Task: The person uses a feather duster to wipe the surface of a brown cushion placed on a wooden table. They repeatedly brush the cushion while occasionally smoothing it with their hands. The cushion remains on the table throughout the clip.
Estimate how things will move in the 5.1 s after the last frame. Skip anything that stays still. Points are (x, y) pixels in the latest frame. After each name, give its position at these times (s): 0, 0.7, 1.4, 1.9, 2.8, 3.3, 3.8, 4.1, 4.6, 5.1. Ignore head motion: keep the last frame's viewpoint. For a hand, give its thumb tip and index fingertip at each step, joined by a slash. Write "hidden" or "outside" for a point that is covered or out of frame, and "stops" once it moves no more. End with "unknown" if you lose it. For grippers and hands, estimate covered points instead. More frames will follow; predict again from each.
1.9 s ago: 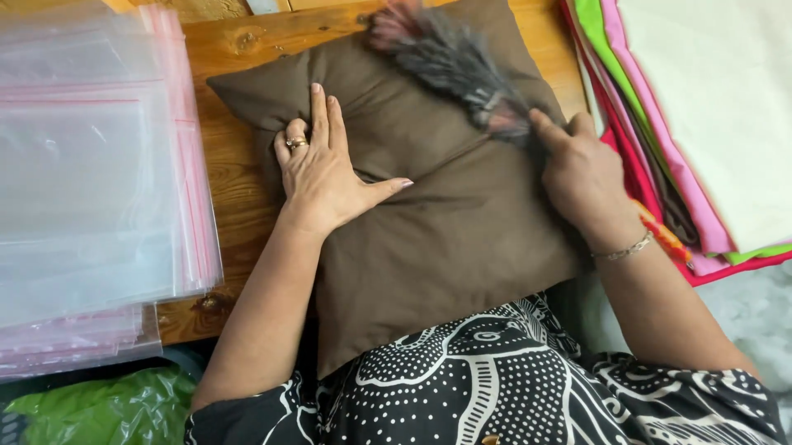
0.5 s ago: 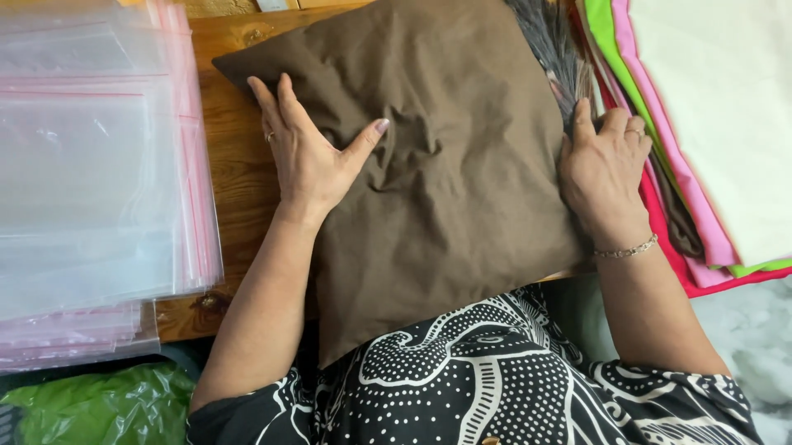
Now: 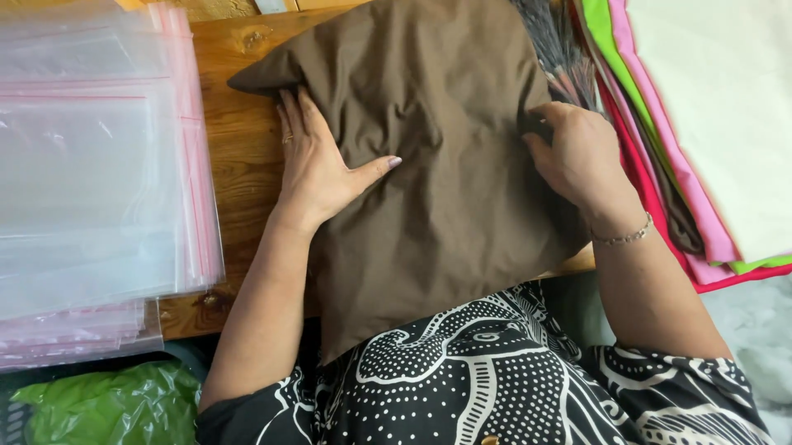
brown cushion: (423, 161) (399, 171) (461, 180) (425, 138) (433, 169) (442, 164) (416, 126) (422, 139) (422, 143) (432, 140)
feather duster with orange handle: (578, 96) (578, 96) (578, 96) (578, 96) (637, 60) (558, 104) (555, 106) (535, 87) (458, 93) (599, 84)
left hand: (397, 161)/(297, 90) (496, 98)/(416, 113) (412, 19)/(436, 12) (327, 106)/(320, 57) (455, 234)/(440, 160) (435, 198)/(413, 131) (422, 160)/(385, 100) (466, 187)/(446, 120) (467, 202)/(462, 140) (466, 198)/(424, 110)
right hand: (527, 139)/(533, 119) (467, 149)/(447, 145) (549, 104)/(576, 128) (556, 89)/(562, 56) (641, 94)/(638, 47) (591, 112)/(572, 87) (590, 122)/(566, 84) (569, 106)/(543, 63) (497, 132)/(474, 87) (623, 108)/(612, 72)

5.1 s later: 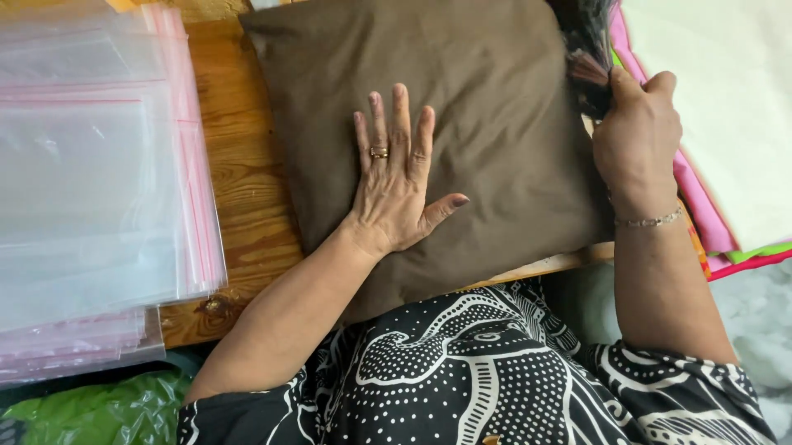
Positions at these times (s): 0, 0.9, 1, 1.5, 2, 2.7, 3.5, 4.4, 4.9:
brown cushion: (433, 142) (437, 139) (434, 141) (417, 131) (394, 120) (399, 120) (402, 124) (424, 161) (439, 153)
feather duster with orange handle: (596, 87) (446, 210) (458, 187) (490, 88) (470, 98) (487, 51) (438, 130) (561, 85) (574, 65)
left hand: (467, 199)/(426, 113) (430, 200)/(363, 95) (441, 200)/(382, 96) (445, 204)/(417, 120) (434, 213)/(419, 131) (465, 206)/(417, 129) (466, 203)/(408, 120) (424, 136)/(400, 110) (437, 171)/(403, 112)
right hand: (616, 109)/(606, 74) (484, 242)/(454, 197) (504, 215)/(476, 176) (513, 116)/(528, 53) (571, 163)/(587, 156) (556, 116)/(555, 103) (524, 188)/(527, 165) (606, 183)/(608, 140) (613, 148)/(607, 117)

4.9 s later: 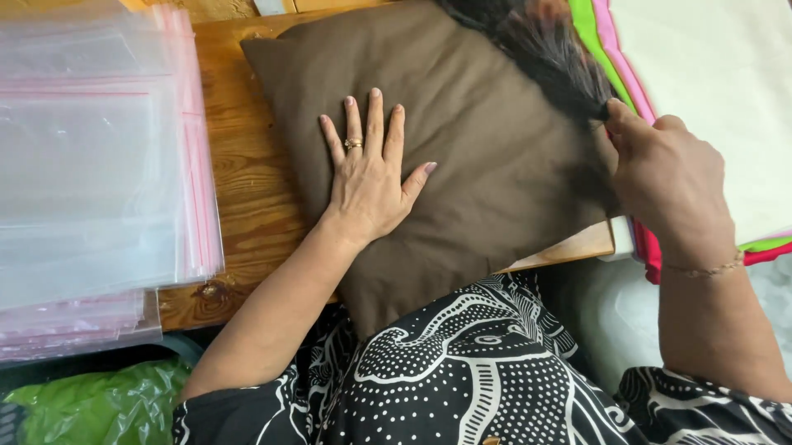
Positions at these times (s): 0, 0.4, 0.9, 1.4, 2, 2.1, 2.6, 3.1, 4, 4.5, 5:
brown cushion: (433, 148) (439, 149) (430, 147) (411, 151) (416, 141) (427, 153) (435, 157) (432, 160) (436, 157) (432, 155) (436, 147)
feather duster with orange handle: (563, 62) (457, 109) (485, 98) (482, 105) (534, 70) (557, 63) (528, 78) (510, 95) (448, 168) (531, 131) (478, 103)
left hand: (431, 166)/(398, 109) (427, 171)/(405, 130) (389, 143)/(329, 110) (378, 148)/(308, 118) (427, 189)/(376, 128) (449, 206)/(395, 141) (418, 175)/(355, 150) (388, 131)/(333, 81) (388, 124)/(359, 70) (395, 133)/(371, 79) (421, 164)/(393, 128)
right hand: (603, 143)/(598, 113) (557, 197)/(538, 148) (588, 183)/(561, 139) (596, 171)/(572, 135) (604, 160)/(598, 124) (624, 154)/(616, 121) (604, 170)/(597, 136) (609, 199)/(592, 151) (570, 283)/(551, 223) (586, 270)/(579, 217) (545, 236)/(537, 186)

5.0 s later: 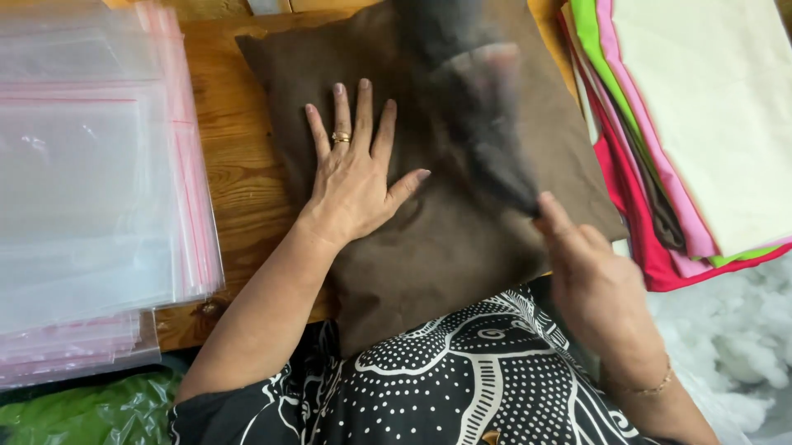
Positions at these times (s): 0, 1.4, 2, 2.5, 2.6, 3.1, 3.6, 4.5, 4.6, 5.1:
brown cushion: (439, 155) (417, 128) (425, 128) (419, 135) (418, 135) (420, 136) (417, 137) (424, 173) stops
feather duster with orange handle: (483, 111) (380, 159) (395, 189) (405, 181) (438, 126) (472, 111) (438, 140) (433, 129) (470, 120) (424, 150)
left hand: (424, 172)/(394, 134) (415, 188)/(384, 128) (405, 216)/(342, 123) (423, 199)/(358, 117) (423, 198)/(364, 118) (425, 195)/(372, 114) (431, 193)/(375, 115) (375, 107)/(355, 65) (382, 107)/(358, 64) (384, 125)/(342, 76)
right hand: (548, 246)/(541, 197) (482, 249)/(470, 207) (489, 268)/(472, 225) (487, 260)/(472, 215) (513, 224)/(507, 185) (537, 219)/(537, 185) (520, 239)/(511, 197) (506, 235)/(502, 191) (533, 222)/(534, 185) (512, 246)/(510, 198)

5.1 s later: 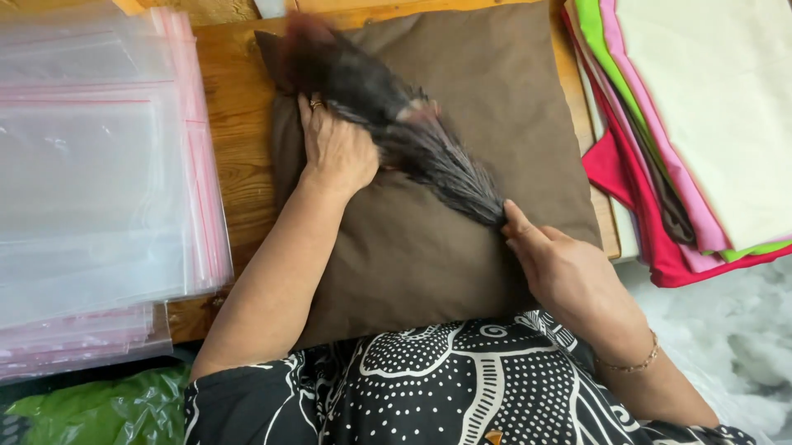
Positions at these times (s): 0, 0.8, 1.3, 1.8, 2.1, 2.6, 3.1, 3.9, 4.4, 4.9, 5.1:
brown cushion: (431, 173) (433, 175) (441, 171) (433, 173) (433, 162) (423, 109) (426, 111) (427, 154) stops
feather duster with orange handle: (431, 148) (506, 98) (425, 146) (460, 157) (558, 102) (589, 106) (530, 101) (486, 127) (423, 164) (420, 164) (488, 124)
left hand: (391, 126)/(350, 78) (404, 110)/(344, 101) (384, 127)/(336, 65) (452, 193)/(432, 149) (430, 154)/(408, 141) (439, 120)/(401, 129) (441, 170)/(405, 105) (442, 174)/(419, 124) (433, 176)/(425, 144) (418, 161)/(355, 69) (426, 160)/(376, 80)
right hand: (519, 243)/(516, 196) (551, 215)/(554, 176) (518, 250)/(512, 203) (548, 252)/(546, 207) (589, 216)/(598, 176) (619, 231)/(623, 177) (582, 208)/(586, 175) (553, 225)/(548, 190) (523, 242)/(518, 199) (513, 260)/(507, 209) (549, 227)/(552, 188)

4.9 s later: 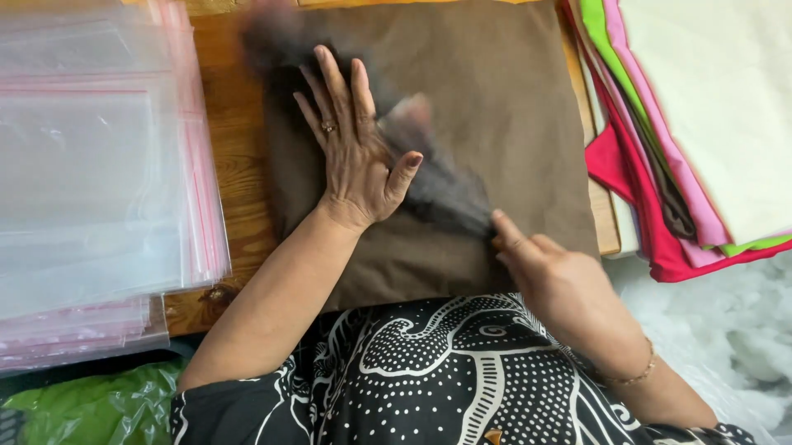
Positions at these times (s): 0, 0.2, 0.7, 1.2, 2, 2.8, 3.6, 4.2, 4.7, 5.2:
brown cushion: (428, 151) (427, 150) (418, 147) (355, 131) (359, 131) (365, 129) (407, 140) (435, 169) (435, 161) (430, 160)
feather duster with orange handle: (421, 161) (490, 120) (492, 112) (443, 137) (509, 82) (379, 174) (579, 78) (544, 88) (477, 135) (464, 105)
left hand: (419, 156)/(355, 63) (426, 156)/(377, 74) (371, 114)/(371, 129) (399, 155)/(360, 110) (408, 152)/(360, 92) (346, 155)/(283, 72) (499, 221)/(497, 217) (451, 181)/(405, 110) (452, 194)/(378, 105) (449, 198)/(389, 103)
right hand: (514, 257)/(508, 206) (551, 225)/(553, 185) (562, 226)/(561, 179) (528, 235)/(525, 191) (548, 199)/(552, 158) (485, 261)/(467, 214) (615, 189)/(617, 141) (596, 193)/(601, 166) (558, 230)/(551, 189) (533, 210)/(528, 169)

